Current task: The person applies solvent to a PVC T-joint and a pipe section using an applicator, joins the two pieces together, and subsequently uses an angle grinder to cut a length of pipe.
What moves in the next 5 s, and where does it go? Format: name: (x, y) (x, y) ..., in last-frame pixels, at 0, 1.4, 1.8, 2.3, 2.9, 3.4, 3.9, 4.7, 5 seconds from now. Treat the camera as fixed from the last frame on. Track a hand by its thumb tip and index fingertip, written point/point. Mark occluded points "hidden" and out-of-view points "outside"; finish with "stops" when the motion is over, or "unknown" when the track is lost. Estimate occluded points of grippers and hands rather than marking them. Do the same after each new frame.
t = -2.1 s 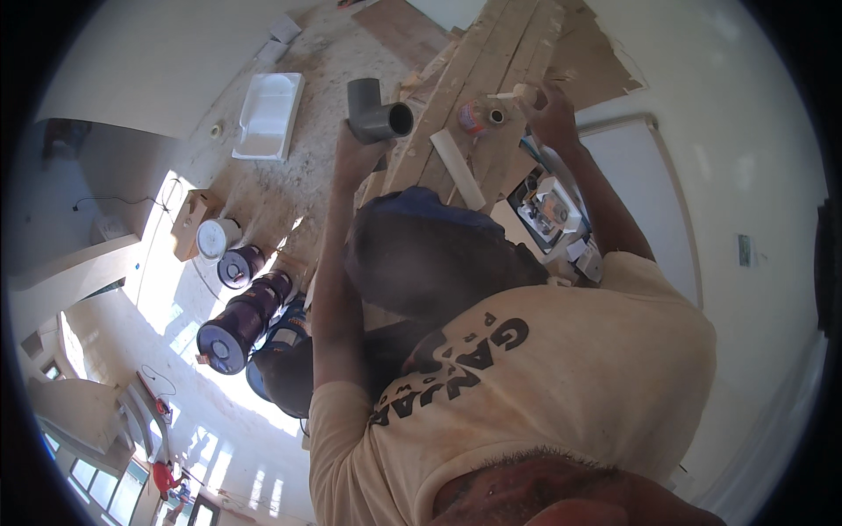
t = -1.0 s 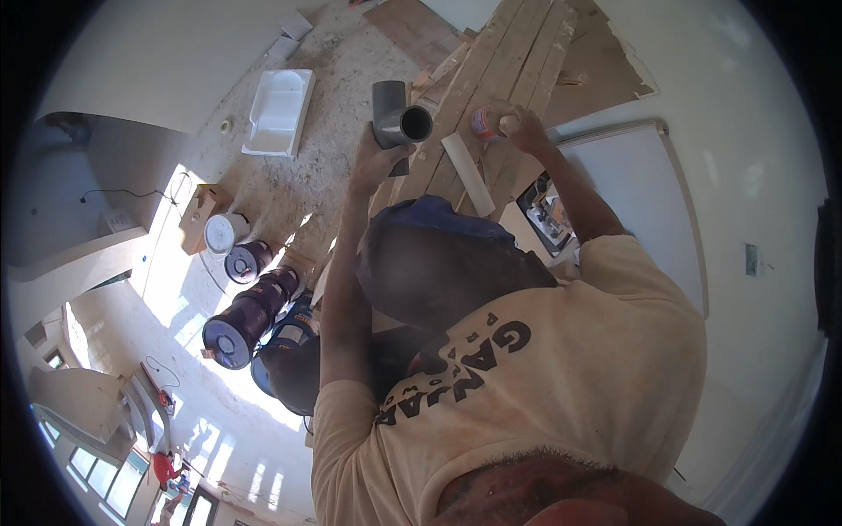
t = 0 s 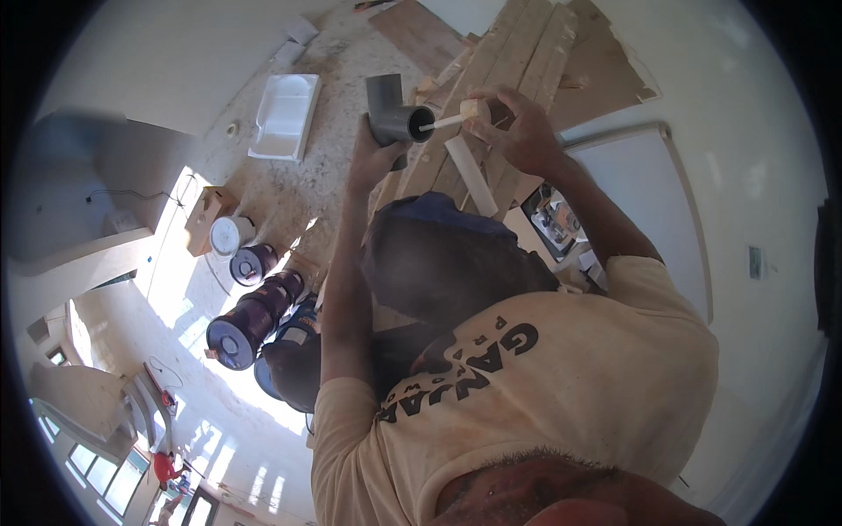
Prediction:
gray PVC T-joint: (392, 120) (392, 118) (388, 118) (390, 120) (410, 138) (420, 159) (432, 177) (443, 177) (440, 170)
solvent can cap with applicator stick: (468, 112) (450, 111) (455, 117) (484, 102) (469, 131) (527, 109) (532, 122) (512, 128) (512, 128)
left hand: (409, 141)/(384, 117) (409, 138)/(377, 112) (406, 137)/(375, 115) (410, 140)/(381, 122) (423, 159)/(401, 142) (427, 179)/(401, 158) (432, 200)/(411, 176) (441, 201)/(416, 171) (449, 184)/(424, 162)
right hand: (470, 123)/(473, 96) (446, 118)/(452, 103) (459, 117)/(458, 106) (482, 113)/(492, 97) (476, 138)/(473, 119) (523, 114)/(532, 101) (529, 122)/(535, 109) (466, 179)/(483, 166) (471, 170)/(489, 163)

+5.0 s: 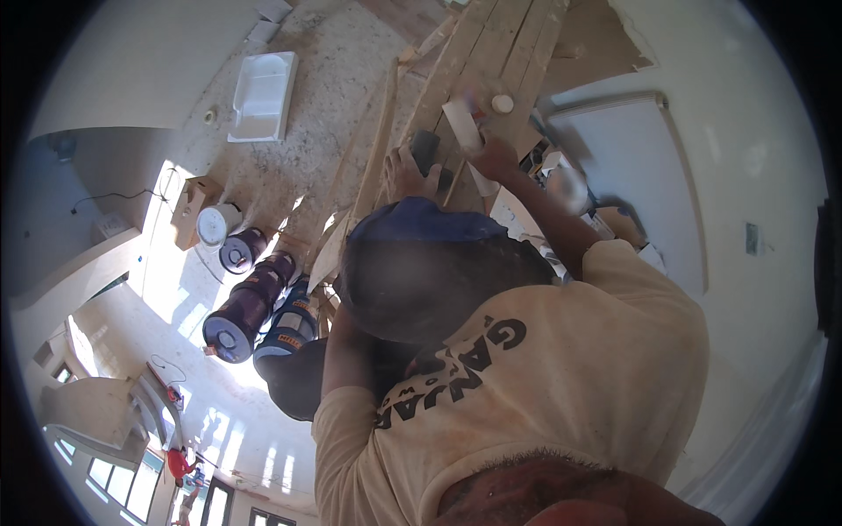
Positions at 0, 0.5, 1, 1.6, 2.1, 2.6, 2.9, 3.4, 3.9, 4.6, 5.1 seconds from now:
white PVC pipe section with printed stripe: (470, 145) (419, 140) (444, 140) (450, 140) (451, 141) (444, 138) (441, 138) (443, 139) (451, 142) (474, 140) (485, 141)
solvent can cap with applicator stick: (503, 104) (500, 104) (506, 101) (508, 101) (511, 106) (518, 106) (518, 107) (506, 107) (502, 108) (549, 111) (543, 116)
left hand: (435, 169)/(407, 146) (433, 140)/(422, 143) (450, 149)/(439, 141) (451, 148)/(440, 140) (454, 149)/(443, 139) (444, 141)/(443, 142) (452, 147)/(441, 141) (450, 143)/(443, 141) (460, 140)/(455, 141) (483, 138)/(473, 138) (493, 140)/(482, 141)
right hand: (459, 151)/(478, 141) (492, 108)/(511, 91) (500, 102)/(511, 91) (513, 96)/(513, 99) (515, 99)/(516, 104) (518, 98)/(515, 105) (521, 100)/(522, 107) (501, 108)/(514, 95) (498, 110)/(508, 97) (557, 108)/(554, 110) (554, 114)/(547, 117)

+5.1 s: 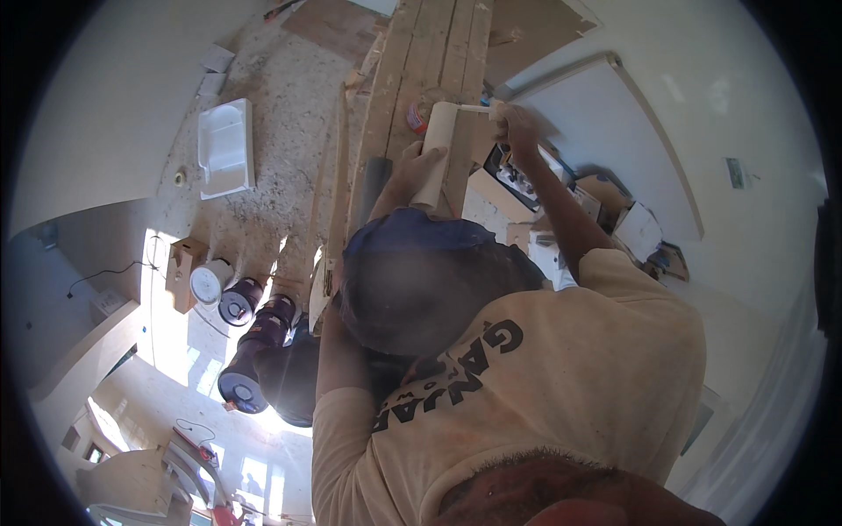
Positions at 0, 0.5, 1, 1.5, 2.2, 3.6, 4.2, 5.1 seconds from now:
white PVC pipe section with printed stripe: (434, 154) (432, 154) (431, 155) (418, 155) (416, 155) (428, 152) (423, 151) (410, 153)
solvent can cap with applicator stick: (493, 110) (485, 119) (489, 120) (459, 111) (461, 105) (485, 97) (475, 116) (445, 115)
left hand: (445, 150)/(436, 152) (443, 149)/(436, 148) (436, 148)/(439, 153) (429, 153)/(419, 150) (421, 145)/(425, 153) (441, 166)/(418, 150) (428, 148)/(429, 151) (409, 145)/(421, 157)
right hand: (502, 107)/(496, 111) (495, 114)/(490, 123) (496, 115)/(491, 123) (457, 116)/(470, 101) (461, 106)/(472, 99) (485, 95)/(495, 96) (485, 109)/(480, 117) (440, 120)/(449, 101)

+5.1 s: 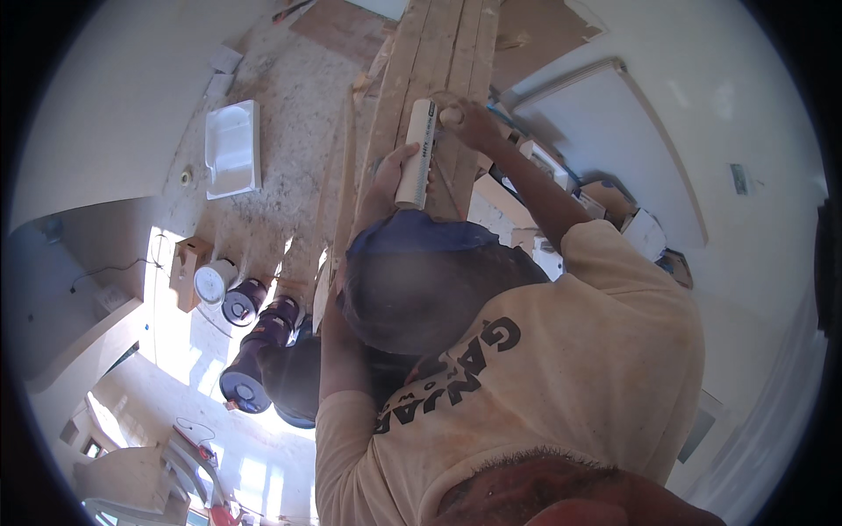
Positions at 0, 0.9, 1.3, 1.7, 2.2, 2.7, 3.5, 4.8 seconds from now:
solvent can cap with applicator stick: (451, 118) (473, 105) (469, 99) (464, 101) (472, 114) (472, 113) (449, 119) (478, 107)
right hand: (446, 123)/(456, 104) (479, 101)/(481, 104) (473, 96)/(477, 97) (467, 99)/(476, 98) (475, 110)/(478, 114) (466, 116)/(481, 105) (443, 123)/(450, 108) (482, 104)/(482, 102)

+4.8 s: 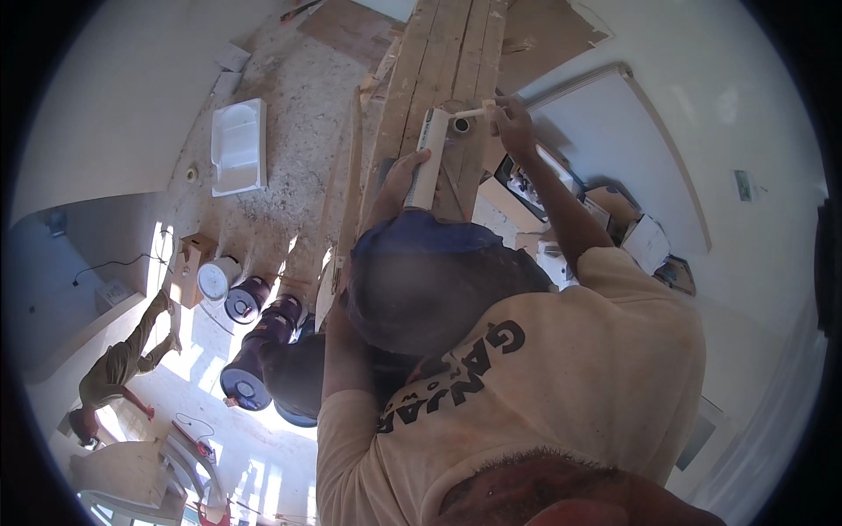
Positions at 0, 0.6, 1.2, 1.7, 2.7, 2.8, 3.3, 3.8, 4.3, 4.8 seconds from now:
gray PVC T-joint: (387, 167) (387, 167) (387, 167) (387, 167) (387, 167) (387, 167) (387, 167) (398, 184) (305, 175) (213, 219)
white PVC pipe section with printed stripe: (428, 158) (431, 156) (425, 155) (424, 155) (398, 150) (397, 150) (386, 147) (432, 123) (404, 125) (304, 153)
solvent can cap with applicator stick: (485, 110) (493, 111) (480, 121) (480, 100) (470, 125) (468, 126) stops
left hand: (426, 151)/(433, 164) (431, 150)/(438, 165) (421, 147)/(436, 163) (428, 149)/(434, 157) (402, 144)/(401, 147) (401, 144)/(400, 148) (391, 141)/(391, 143) (408, 186)/(377, 175) (292, 161)/(299, 154) (195, 199)/(200, 187)
right hand: (490, 107)/(489, 106) (493, 107)/(496, 106) (484, 116)/(485, 119) (477, 99)/(490, 95) (463, 126)/(476, 112) (461, 127)/(474, 113) (413, 159)/(422, 143) (444, 139)/(448, 128) (450, 139)/(439, 114) (369, 141)/(338, 111)

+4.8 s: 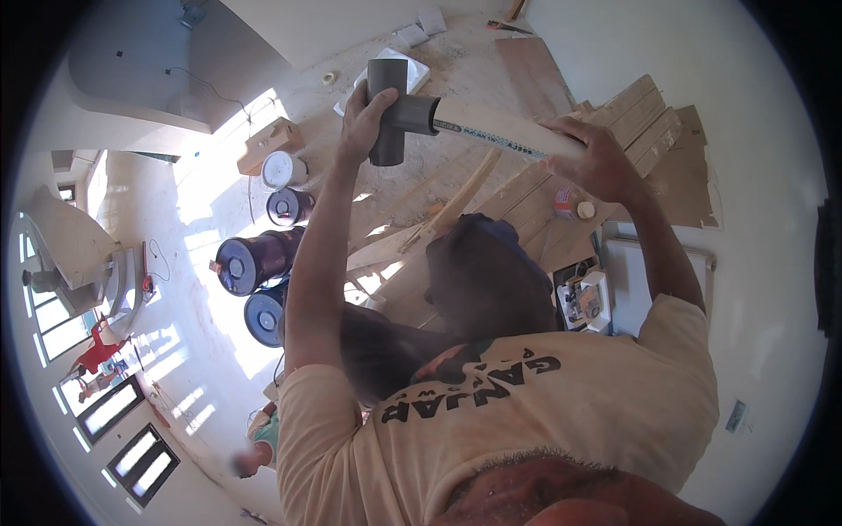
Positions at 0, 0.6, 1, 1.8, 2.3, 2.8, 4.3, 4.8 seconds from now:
gray PVC T-joint: (395, 113) (283, 210) (274, 296) (265, 334) (258, 342) (244, 341) (244, 331) (249, 333)
white PVC pipe section with printed stripe: (503, 133) (388, 203) (311, 335) (268, 365) (253, 372) (195, 377) (155, 283) (161, 273)
left hand: (390, 89)/(391, 85) (275, 184)/(273, 169) (259, 278)/(262, 265) (245, 322)/(249, 308) (236, 332)/(242, 318) (217, 335)/(231, 320) (206, 328)/(221, 306) (208, 320)/(227, 304)
right hand: (551, 162)/(544, 128) (441, 220)/(428, 167) (374, 379)/(344, 310) (300, 391)/(283, 360) (275, 389)/(261, 364) (164, 366)/(174, 354) (204, 307)/(189, 319) (209, 297)/(189, 317)

